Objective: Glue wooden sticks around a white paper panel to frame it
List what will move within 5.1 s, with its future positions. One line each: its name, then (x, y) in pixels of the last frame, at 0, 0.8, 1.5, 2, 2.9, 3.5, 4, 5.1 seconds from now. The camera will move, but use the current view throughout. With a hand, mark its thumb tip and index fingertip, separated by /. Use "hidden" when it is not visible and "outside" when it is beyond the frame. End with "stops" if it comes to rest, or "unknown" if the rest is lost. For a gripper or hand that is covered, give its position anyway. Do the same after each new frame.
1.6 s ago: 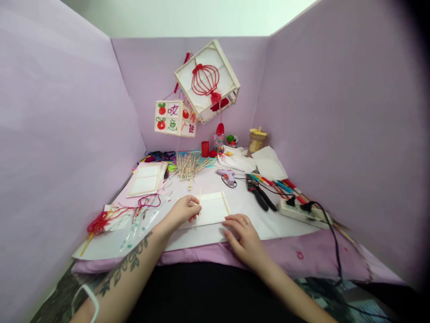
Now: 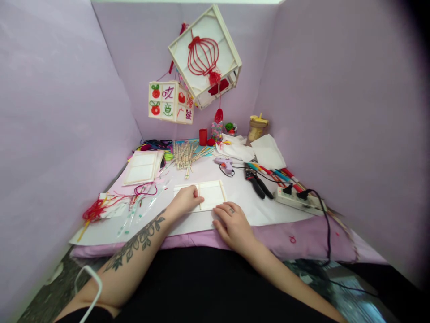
left hand: (201, 199)/(196, 198) (198, 195)/(195, 201) (196, 196)/(195, 202) (195, 196)/(195, 201) (197, 192)/(192, 196) (197, 194)/(197, 189) (198, 193)/(196, 192) (194, 192)/(197, 191)
right hand: (214, 220)/(211, 210) (199, 208)/(201, 209) (199, 209)/(201, 209) (204, 214)/(195, 209) (198, 219)/(195, 212) stops

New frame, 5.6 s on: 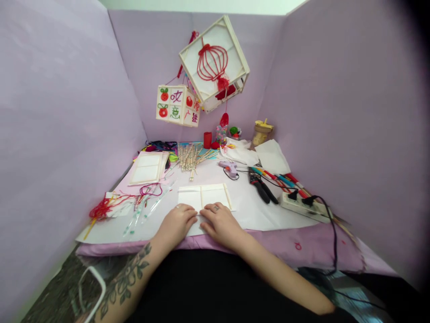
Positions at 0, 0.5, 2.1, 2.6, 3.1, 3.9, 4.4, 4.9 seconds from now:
lilac hot glue gun: (229, 167) (229, 167) hidden (227, 145) (220, 156) (214, 182) stops
right hand: (202, 224)/(200, 215) (201, 207)/(203, 206) unknown

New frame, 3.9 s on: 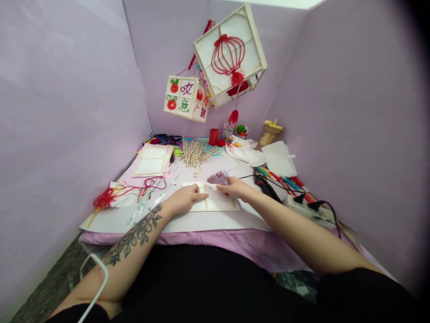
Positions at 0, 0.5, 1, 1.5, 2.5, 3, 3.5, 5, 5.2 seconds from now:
lilac hot glue gun: (219, 179) (216, 179) (216, 179) (216, 180) (216, 189) (218, 193) (218, 198) (227, 164) (226, 163)
right hand: (217, 187)/(222, 191) (214, 187)/(220, 192) (213, 187)/(220, 192) (214, 189)/(219, 193) (218, 198)/(220, 199) (220, 204)/(223, 203) (220, 209)/(224, 207) (226, 162)/(232, 169) (230, 160)/(236, 161)

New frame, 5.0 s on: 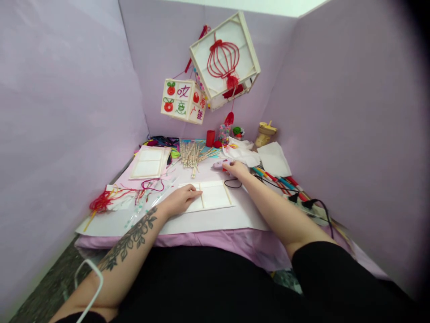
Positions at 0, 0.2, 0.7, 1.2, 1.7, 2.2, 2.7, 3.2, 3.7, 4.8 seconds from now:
left hand: (195, 198)/(203, 194) (195, 198)/(202, 193) (194, 202)/(196, 192) (193, 198)/(199, 193) (196, 196)/(202, 193) (198, 196)/(203, 194) (199, 196)/(202, 193) (189, 189)/(200, 185) (194, 189)/(202, 188) (194, 184)/(201, 181)
right hand: (223, 163)/(229, 170) (227, 161)/(232, 162) (235, 181)/(232, 180) (212, 207)/(204, 203) (212, 208)/(205, 203) (212, 208)/(205, 203) (211, 212)/(202, 208) stops

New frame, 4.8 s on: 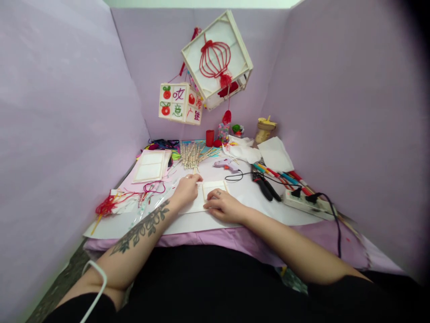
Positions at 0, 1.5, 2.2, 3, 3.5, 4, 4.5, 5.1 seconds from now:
left hand: (195, 185)/(201, 181) (203, 188)/(201, 187) (202, 192)/(200, 193) (194, 195)/(201, 194) (194, 195)/(200, 194) (197, 196)/(200, 194) (196, 195)/(200, 194) (201, 192)/(198, 195)
right hand: (210, 210)/(203, 209) (211, 207)/(204, 210) (210, 206)/(204, 209) (202, 203)/(208, 199) (202, 204)/(209, 200) (204, 211)/(210, 204) (206, 210)/(211, 204) (209, 182)/(206, 184)

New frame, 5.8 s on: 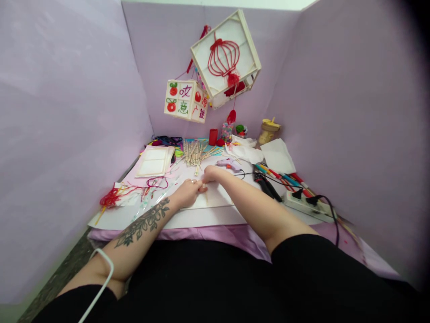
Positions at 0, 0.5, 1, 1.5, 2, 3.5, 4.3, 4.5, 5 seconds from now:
left hand: (197, 191)/(200, 192) (199, 190)/(199, 192) (201, 189)/(200, 193) (200, 189)/(201, 191) (195, 192)/(200, 191) (182, 181)/(185, 178) (184, 180)/(186, 179) (184, 181)/(185, 181) (184, 182)/(186, 184)

